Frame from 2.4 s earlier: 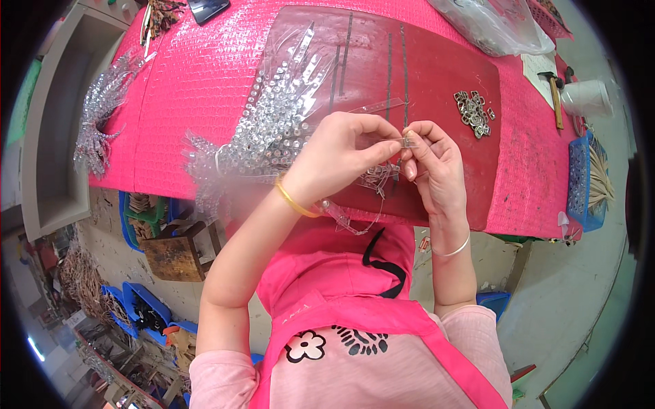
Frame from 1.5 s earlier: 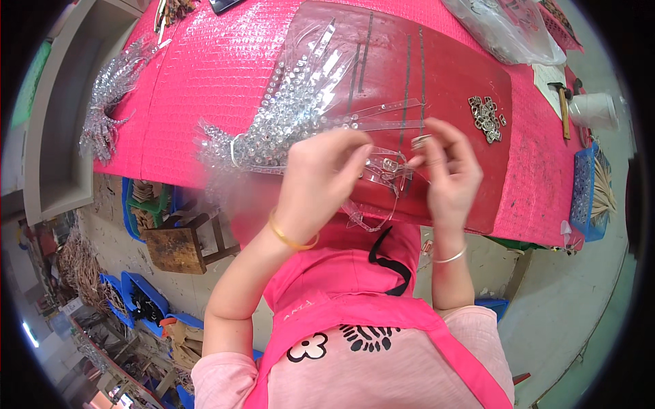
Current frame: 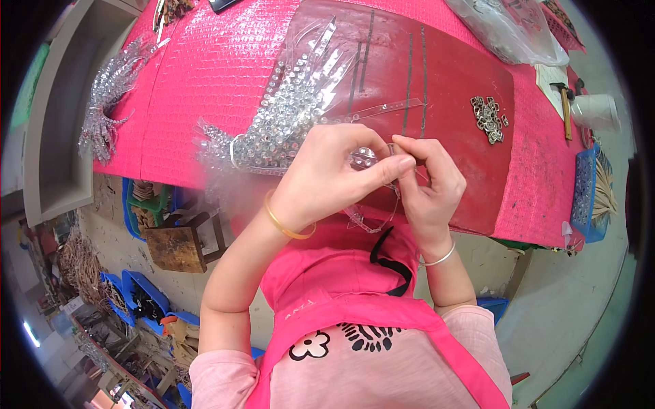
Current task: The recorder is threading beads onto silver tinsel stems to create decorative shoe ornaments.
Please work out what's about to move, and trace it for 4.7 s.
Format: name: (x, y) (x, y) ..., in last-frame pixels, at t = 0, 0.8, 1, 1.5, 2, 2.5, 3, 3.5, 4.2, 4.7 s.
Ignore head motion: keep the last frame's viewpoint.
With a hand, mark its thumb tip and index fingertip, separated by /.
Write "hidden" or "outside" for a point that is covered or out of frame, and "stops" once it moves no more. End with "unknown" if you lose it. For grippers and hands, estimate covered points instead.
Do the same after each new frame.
small metal buckle: (393, 152) (368, 163) (370, 165) (370, 160) (380, 141) (389, 154) (391, 172) hidden hidden hidden
small metal buckle: hidden hidden hidden hidden hidden hidden hidden (491, 138) (486, 150) (446, 145)
left hand: (383, 160)/(380, 154) (352, 177)/(364, 169) (353, 177)/(365, 173) (353, 165)/(354, 152) (370, 152)/(368, 141) (373, 160)/(378, 149) (365, 186)/(362, 177) (387, 161)/(392, 153) (400, 140)/(404, 132) (405, 136)/(407, 134)
right hand: (394, 150)/(396, 137) (380, 163)/(380, 157) (380, 164)/(378, 157) (376, 165)/(379, 160) (404, 144)/(394, 139) (397, 141)/(394, 141) (418, 111)/(421, 104) (494, 137)/(498, 133) (490, 149)/(487, 136) (449, 144)/(442, 124)

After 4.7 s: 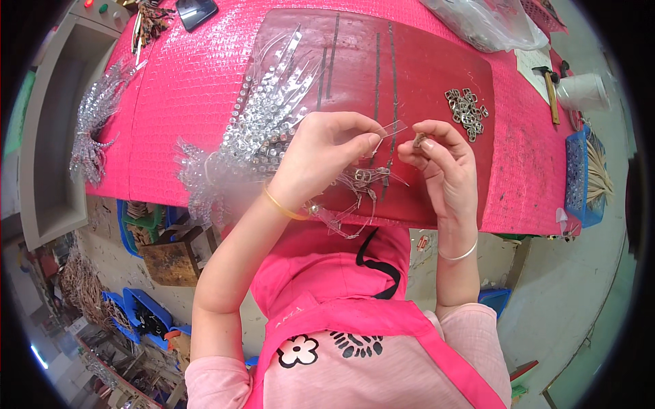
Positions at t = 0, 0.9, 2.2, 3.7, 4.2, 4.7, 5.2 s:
tied bundle of clear rhinestone straps: (254, 133) (254, 133) (254, 133) (254, 133) (254, 133) (267, 154) (262, 147)
small metal buckle: (420, 143) (369, 149) (345, 169) (352, 161) (359, 173) hidden hidden
left hand: (375, 138)/(378, 136) (358, 153)/(361, 143) (325, 167)/(322, 161) (344, 171)/(348, 160) (249, 192)/(228, 135) (214, 172)/(250, 135) (283, 174)/(292, 159)
right hand: (422, 142)/(414, 122) (375, 147)/(376, 138) (351, 166)/(351, 165) (359, 144)/(354, 144) (357, 143)/(361, 120) (319, 225)/(322, 215) (361, 145)/(366, 139)

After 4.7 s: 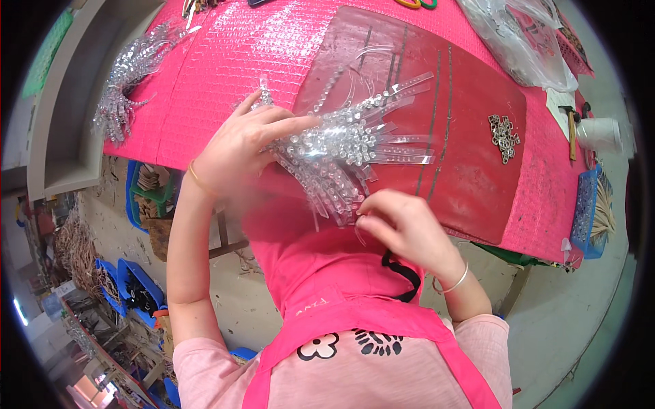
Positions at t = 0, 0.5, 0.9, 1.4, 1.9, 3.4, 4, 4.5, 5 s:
small metal buckle: hidden hidden hidden (499, 166) (476, 188) (420, 180) (406, 187) (407, 196) (401, 167)
left hand: (267, 149)/(317, 119) (344, 163)/(359, 149) (367, 155)/(379, 147) (425, 167)/(424, 158) (424, 169)/(421, 163) (411, 194)/(412, 184) (396, 193)/(398, 197) (396, 205)/(396, 198) (391, 172)/(392, 164)
right hand: (368, 218)/(372, 209) (412, 150)/(418, 145) (516, 176)/(516, 175) (497, 169)/(504, 168) (475, 193)/(484, 191) (420, 186)/(429, 165) (412, 188)/(409, 178) (412, 199)/(417, 188) (433, 169)/(425, 161)

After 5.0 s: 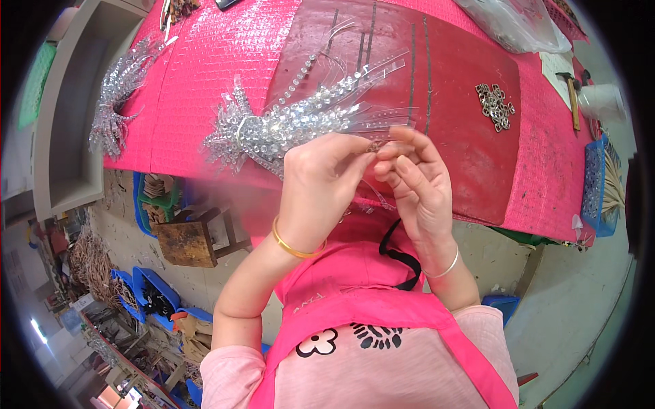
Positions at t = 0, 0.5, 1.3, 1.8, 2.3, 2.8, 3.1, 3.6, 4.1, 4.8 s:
small metal buckle: (375, 148) (383, 152) (378, 210) hidden hidden hidden hidden hidden hidden hidden
small metal buckle: hidden hidden hidden hidden (496, 132) (475, 161) (469, 162) (445, 143) (424, 151) (406, 156)
left hand: (365, 155)/(365, 146) (372, 158)/(369, 151) (361, 221)/(363, 215) (369, 179)/(376, 162) (386, 171)/(387, 160) (402, 153)/(404, 146) (409, 148)/(411, 142) (409, 145)/(411, 144) (412, 149)/(411, 153) (389, 166)/(389, 155)
right hand: (408, 146)/(400, 139) (397, 152)/(397, 163) (391, 181)/(386, 177) (424, 196)/(431, 195) (494, 136)/(501, 132) (485, 160)/(489, 154) (471, 158)/(471, 150) (453, 140)/(448, 130) (431, 145)/(425, 141) (406, 157)/(409, 150)

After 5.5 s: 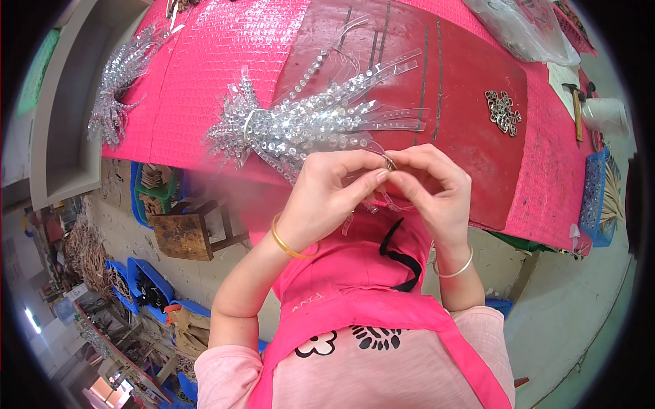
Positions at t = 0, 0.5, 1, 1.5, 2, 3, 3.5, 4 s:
small metal buckle: (390, 164) (386, 167) (391, 152) (394, 152) (392, 194) hidden hidden hidden
left hand: (382, 172)/(387, 169) (378, 173)/(388, 179) (380, 162)/(382, 154) (383, 159)/(384, 147) (379, 197)/(384, 188) (361, 148)/(370, 137) (426, 166)/(424, 155) (422, 158)/(422, 153)
right hand: (397, 170)/(393, 152) (395, 169)/(396, 159) (417, 149)/(404, 142) (409, 150)/(407, 159) (395, 168)/(393, 170) (513, 139)/(515, 133) (488, 170)/(492, 161) (475, 168)/(484, 166)

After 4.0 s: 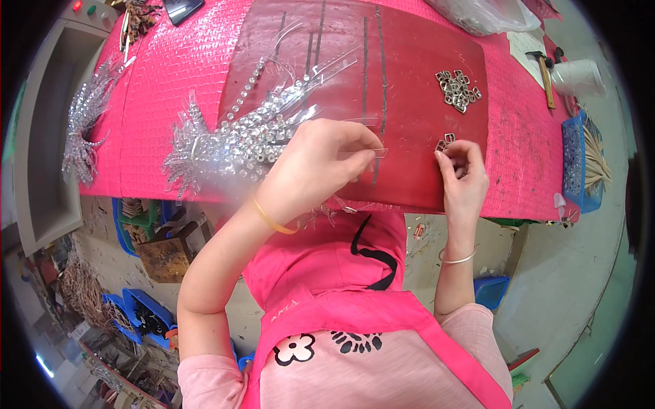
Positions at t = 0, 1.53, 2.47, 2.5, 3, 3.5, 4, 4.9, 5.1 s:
small metal buckle: (441, 146) (374, 159) (333, 170) (330, 171) (336, 164) (327, 171) (330, 157) (336, 170) (334, 206)
left hand: (369, 156)/(370, 150) (367, 156)/(368, 159) (325, 186)/(323, 170) (323, 187)/(322, 171) (309, 186)/(309, 178) (310, 185)/(315, 176) (312, 171)/(314, 159) (318, 179)/(321, 169) (317, 221)/(317, 214)
right hand: (437, 154)/(446, 150) (383, 156)/(376, 145) (332, 182)/(327, 149) (331, 183)/(326, 149) (344, 169)/(338, 157) (337, 177)/(335, 167) (340, 158)/(338, 152) (332, 157)/(328, 164) (351, 159)/(350, 157)

